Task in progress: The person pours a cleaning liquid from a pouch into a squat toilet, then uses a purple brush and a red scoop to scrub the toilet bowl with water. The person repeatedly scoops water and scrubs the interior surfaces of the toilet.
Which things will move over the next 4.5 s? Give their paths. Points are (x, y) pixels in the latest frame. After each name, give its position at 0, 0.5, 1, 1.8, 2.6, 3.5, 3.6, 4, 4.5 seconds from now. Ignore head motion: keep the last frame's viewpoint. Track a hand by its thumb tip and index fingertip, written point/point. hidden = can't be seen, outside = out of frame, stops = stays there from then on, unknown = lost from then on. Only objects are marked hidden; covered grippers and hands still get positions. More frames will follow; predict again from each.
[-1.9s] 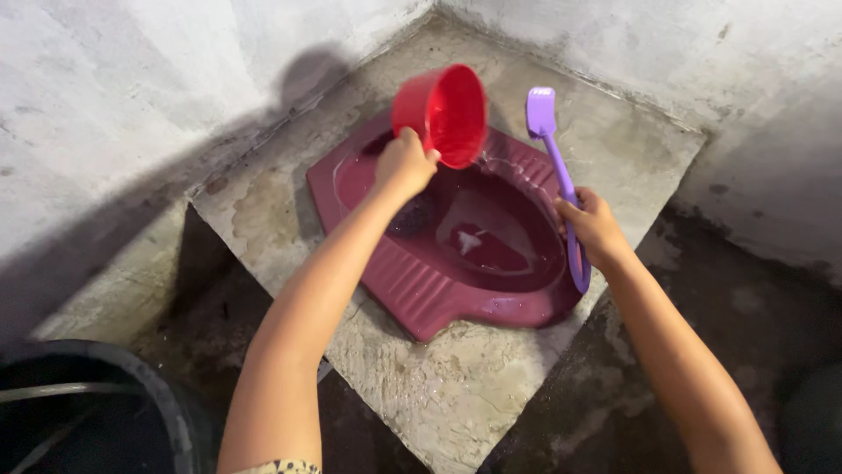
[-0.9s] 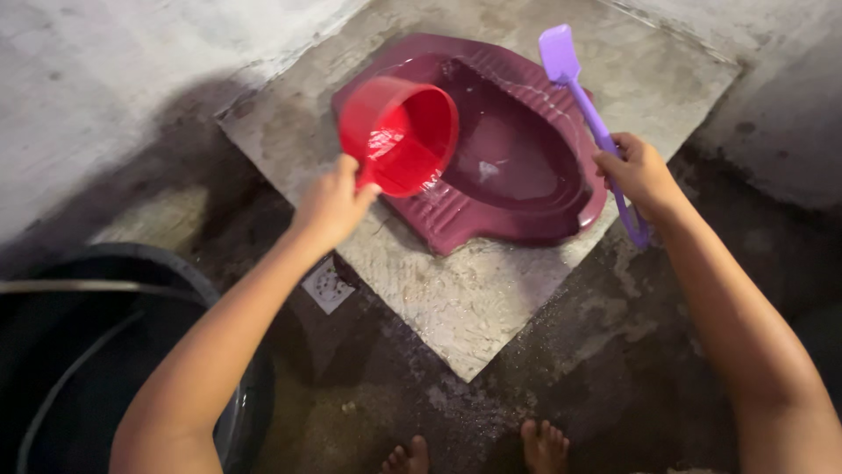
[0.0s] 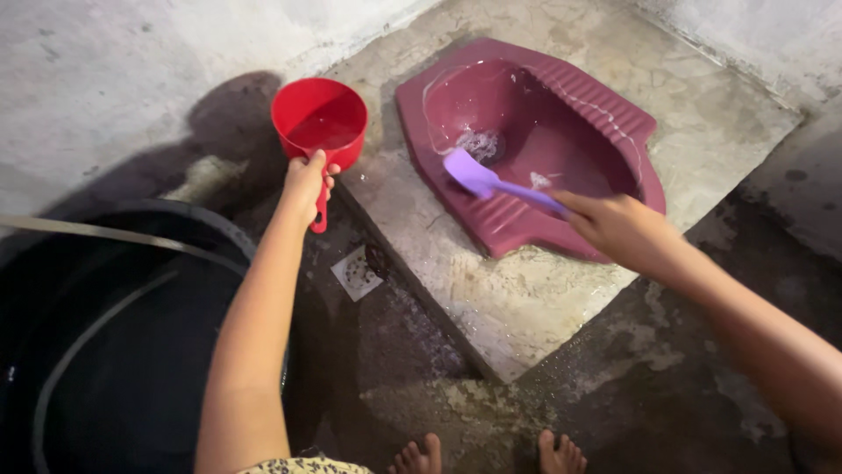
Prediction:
red plastic water scoop: (320, 129) (329, 129) (328, 125) (328, 125) (328, 125) (328, 125) (328, 125) (328, 125) (325, 108)
purple toilet brush: (542, 200) (513, 175) (494, 180) (535, 211) (494, 185) (474, 169) (482, 182) (479, 172) (503, 190)
left hand: (320, 150)/(328, 160) (328, 148)/(338, 156) (334, 151)/(299, 131) (421, 192)/(422, 179) (408, 183)/(407, 171) (337, 186)/(331, 148) stops
right hand: (566, 214)/(553, 192) (518, 195)/(514, 169) (515, 209)/(501, 169) (553, 232)/(547, 200) (516, 214)/(511, 183) (497, 198)/(492, 164) (503, 212)/(498, 176) (506, 204)/(496, 171) (524, 229)/(517, 188)

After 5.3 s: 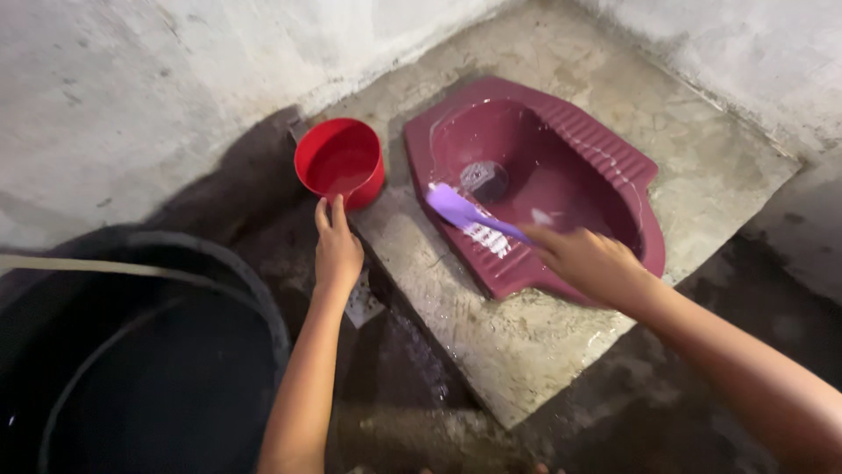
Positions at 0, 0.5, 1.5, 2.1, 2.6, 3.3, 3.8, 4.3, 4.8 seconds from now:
red plastic water scoop: (339, 166) (334, 148) (343, 134) (352, 118) (356, 102) (348, 89) (351, 74) stops
purple toilet brush: (513, 233) (533, 262) (491, 221) (513, 221) (507, 205) (490, 215) (512, 229) (498, 233) (494, 249)
left hand: (348, 239)/(339, 199) (353, 240)/(342, 194) (383, 267)/(365, 219) (395, 265)/(370, 226) (402, 258)/(375, 221) (408, 253)/(379, 219) (411, 239)/(385, 206) (518, 248)/(526, 268) (504, 253)/(506, 266)
right hand: (540, 259)/(526, 236) (561, 286)/(546, 254) (527, 261)/(503, 225) (543, 244)/(526, 221) (517, 224)/(524, 208) (512, 234)/(519, 232) (527, 248)/(534, 235) (506, 251)/(520, 227) unknown

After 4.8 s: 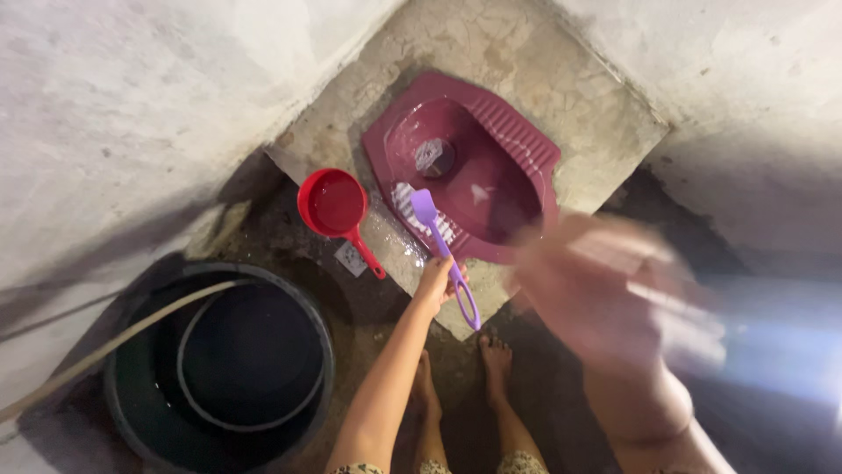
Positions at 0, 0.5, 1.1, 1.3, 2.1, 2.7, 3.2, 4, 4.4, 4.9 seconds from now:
purple toilet brush: (445, 254) (441, 260) (446, 262) (452, 268) (435, 286) (448, 233) (451, 224) (442, 227) (460, 257) (455, 246)
left hand: (451, 258)/(453, 263) (445, 260)/(449, 266) (452, 261)/(456, 271) (455, 266)/(458, 280) (443, 275)/(447, 297) (452, 240)/(455, 250) (456, 241)/(462, 236) (415, 262)/(415, 250) (406, 273)/(404, 261) (380, 277)/(373, 270)
right hand: (555, 286)/(522, 238) (466, 319)/(466, 304) (482, 337)/(483, 325) (496, 343)/(496, 330) (516, 330)/(535, 309) (511, 326)/(515, 312) (450, 244)/(457, 224) (449, 238)/(446, 239) (473, 273)/(466, 252) (467, 259)/(460, 248)

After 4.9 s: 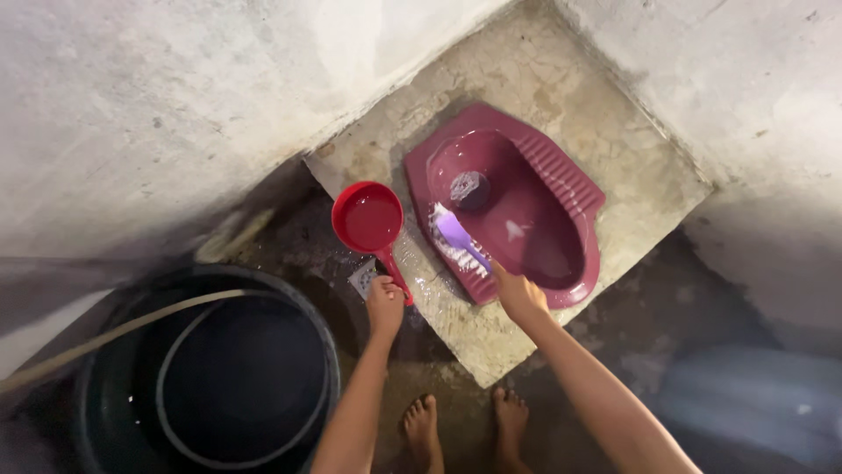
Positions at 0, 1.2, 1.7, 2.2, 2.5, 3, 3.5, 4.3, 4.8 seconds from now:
red plastic water scoop: (368, 222) (409, 251) (408, 224) (377, 224) (378, 231) (381, 224) (385, 226) (384, 224) (376, 224)
purple toilet brush: (485, 265) (514, 272) (491, 270) (509, 269) (482, 268) (489, 263) (471, 260) (472, 248) (472, 297)
left hand: (397, 288)/(391, 280) (403, 268)/(398, 267) (408, 238)/(396, 229) (372, 234)/(379, 240) (371, 239)/(379, 243) (375, 233)/(384, 242) (381, 235)/(386, 235) (389, 243)/(390, 233) (386, 241)/(387, 231)
right hand: (497, 279)/(490, 268) (524, 282)/(520, 266) (499, 276)/(491, 262) (503, 275)/(497, 261) (482, 271)/(475, 255) (489, 278)/(482, 261) (489, 272)/(474, 253) (483, 261)/(481, 245) (475, 309)/(473, 293)

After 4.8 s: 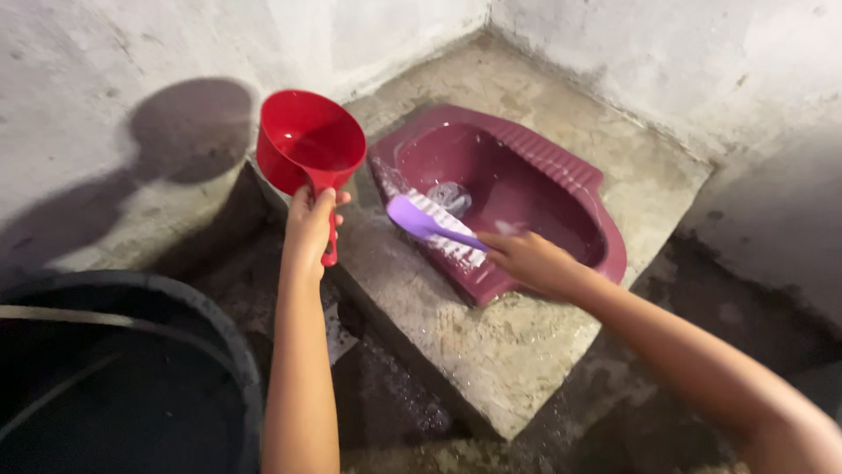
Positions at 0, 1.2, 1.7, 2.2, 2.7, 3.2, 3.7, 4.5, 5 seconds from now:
red plastic water scoop: (311, 149) (304, 161) (295, 162) (285, 165) (279, 162) (270, 153) (292, 151) (313, 132) (321, 128)
purple toilet brush: (474, 242) (473, 285) (452, 261) (457, 255) (452, 254) (417, 207) (409, 196) (411, 185) (410, 174)
left hand: (329, 192)/(332, 184) (321, 197)/(325, 193) (311, 203)/(315, 197) (305, 203)/(309, 194) (302, 203)/(305, 195) (304, 199)/(303, 191) (327, 208)/(312, 198) (334, 202)/(321, 182) (335, 202)/(324, 178)
right hand: (482, 260)/(473, 241) (500, 296)/(483, 264) (494, 288)/(464, 250) (490, 277)/(463, 242) (485, 275)/(462, 247) (426, 223)/(417, 199) (420, 210)/(404, 174) (422, 194)/(404, 164) (418, 187)/(401, 162)

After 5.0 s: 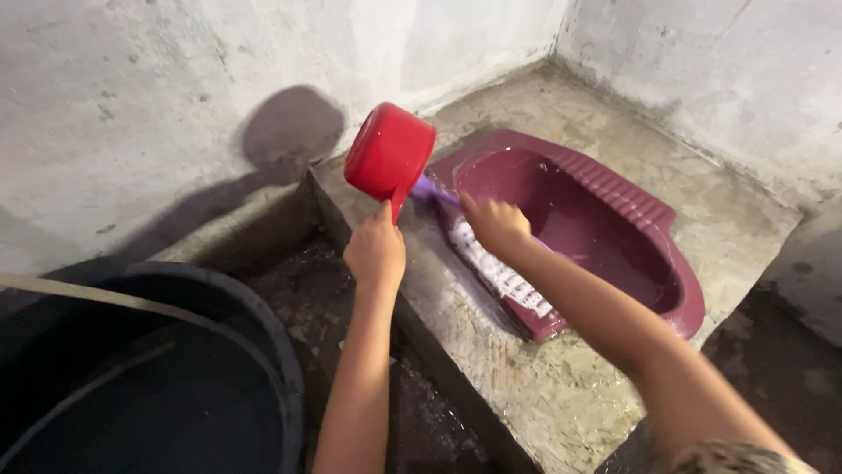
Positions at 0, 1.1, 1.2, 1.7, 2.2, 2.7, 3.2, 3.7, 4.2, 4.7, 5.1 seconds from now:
red plastic water scoop: (389, 155) (391, 152) (394, 150) (399, 148) (390, 152) (391, 148) (391, 142) (401, 145) (421, 159) (450, 146) (462, 148)
purple toilet brush: (468, 207) (524, 178) (551, 155) (559, 160) (560, 153) (575, 157) (518, 165) (523, 190) (711, 238) (701, 237) (684, 238)
left hand: (394, 228)/(386, 205) (401, 225)/(389, 197) (402, 221)/(391, 194) (408, 219)/(398, 191) (402, 220)/(392, 193) (404, 217)/(394, 190) (408, 212)/(398, 190) (414, 216)/(407, 192) (425, 227)/(421, 206) (455, 219)/(449, 195) (468, 223)/(462, 200)
right hand: (476, 220)/(461, 194) (533, 178)/(525, 168) (539, 172)/(539, 166) (567, 166)/(564, 163) (571, 156)/(571, 152) (574, 178)/(575, 159) (540, 182)/(539, 173) (555, 198)/(543, 189) (755, 260)/(724, 236) (727, 257)/(711, 242) (706, 257)/(695, 244)

